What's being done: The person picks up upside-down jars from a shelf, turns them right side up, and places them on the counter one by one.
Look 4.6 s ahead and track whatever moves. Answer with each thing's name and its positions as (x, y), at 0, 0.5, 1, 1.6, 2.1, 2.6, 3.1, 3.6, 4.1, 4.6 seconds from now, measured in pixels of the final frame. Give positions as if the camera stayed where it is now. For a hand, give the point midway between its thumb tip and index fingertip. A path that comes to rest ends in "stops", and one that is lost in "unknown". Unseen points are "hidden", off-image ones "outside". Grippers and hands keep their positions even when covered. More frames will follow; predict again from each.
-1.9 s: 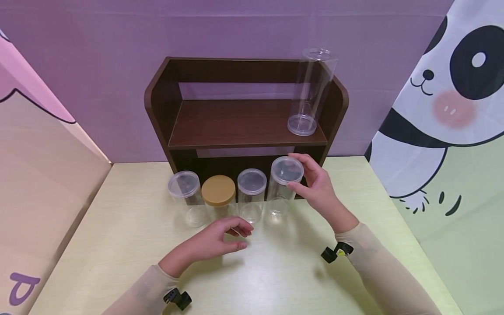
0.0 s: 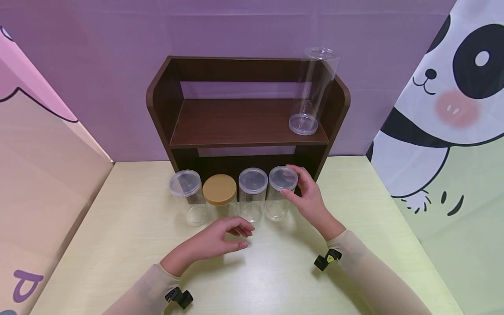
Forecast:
left hand: (244, 236) (244, 234) (239, 229) (201, 190) (156, 142) (159, 131) stops
right hand: (276, 178) (280, 177) (294, 178) (296, 180) (296, 180) (296, 182) (295, 179) (299, 152) (304, 114) (299, 103)

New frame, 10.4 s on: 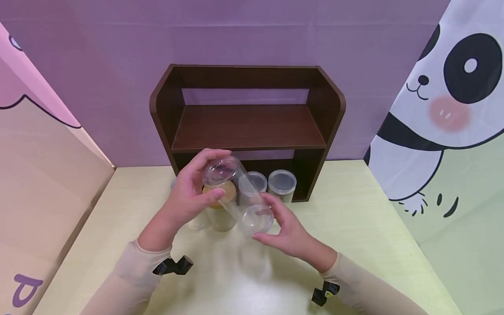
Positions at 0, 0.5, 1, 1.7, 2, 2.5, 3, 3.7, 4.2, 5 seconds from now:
clear plastic jar with translucent lid: (239, 196) (243, 197) (244, 196) (247, 194) (249, 194) (257, 197) (265, 210) (268, 220) (269, 219) (303, 199)
left hand: (223, 171) (205, 187) (204, 195) (207, 198) (210, 200) (222, 212) (244, 231) (257, 236) (256, 234) (250, 232)
right hand: (249, 214) (269, 202) (274, 194) (279, 185) (281, 184) (283, 180) (273, 187) (264, 198) (266, 198) (302, 179)

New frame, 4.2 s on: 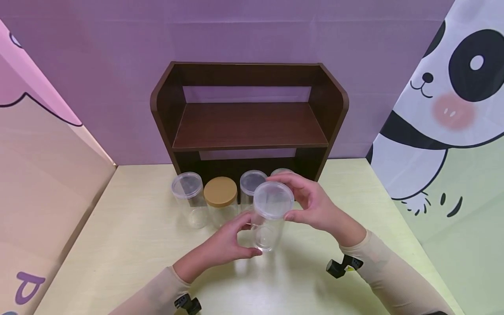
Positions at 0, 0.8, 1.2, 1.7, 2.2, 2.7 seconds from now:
clear plastic jar with translucent lid: (270, 218) (305, 199) (316, 187) (315, 183) (309, 190) (306, 194)
right hand: (267, 197) (304, 178) (315, 169) (317, 165) (310, 174) (306, 179)

